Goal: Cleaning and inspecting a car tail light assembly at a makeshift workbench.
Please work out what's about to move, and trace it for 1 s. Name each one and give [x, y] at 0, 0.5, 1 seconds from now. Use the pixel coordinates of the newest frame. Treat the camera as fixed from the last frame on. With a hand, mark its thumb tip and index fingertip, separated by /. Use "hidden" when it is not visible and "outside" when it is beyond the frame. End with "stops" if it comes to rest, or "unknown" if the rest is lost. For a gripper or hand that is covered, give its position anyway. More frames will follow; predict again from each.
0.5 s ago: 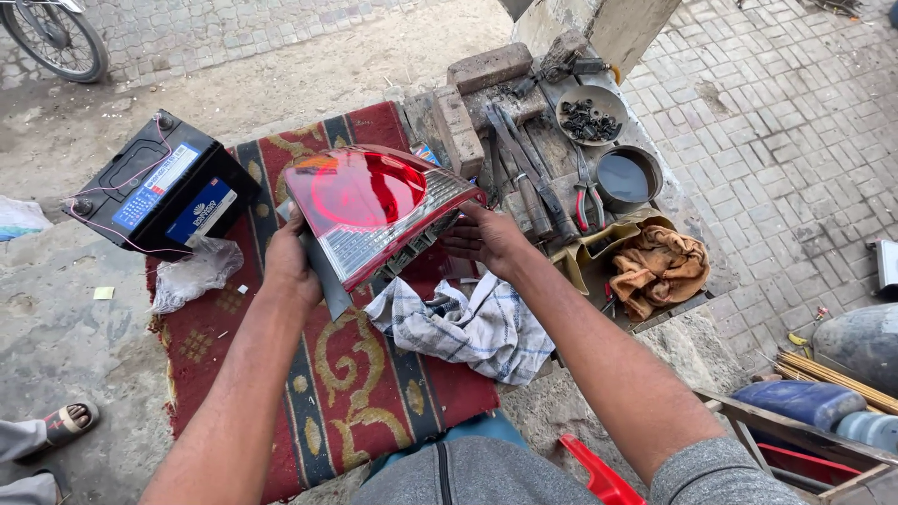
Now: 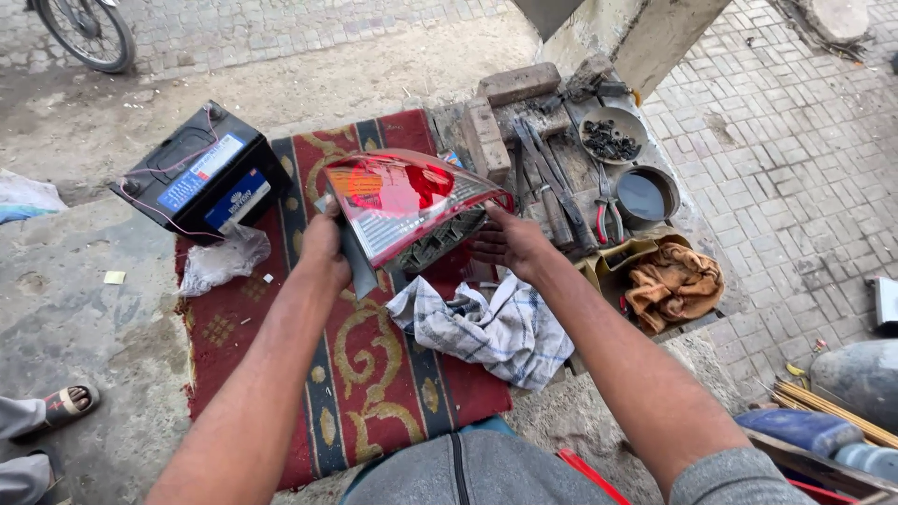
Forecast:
left hand: [342, 195]/[355, 207] [353, 200]/[365, 209] [359, 218]/[359, 217]

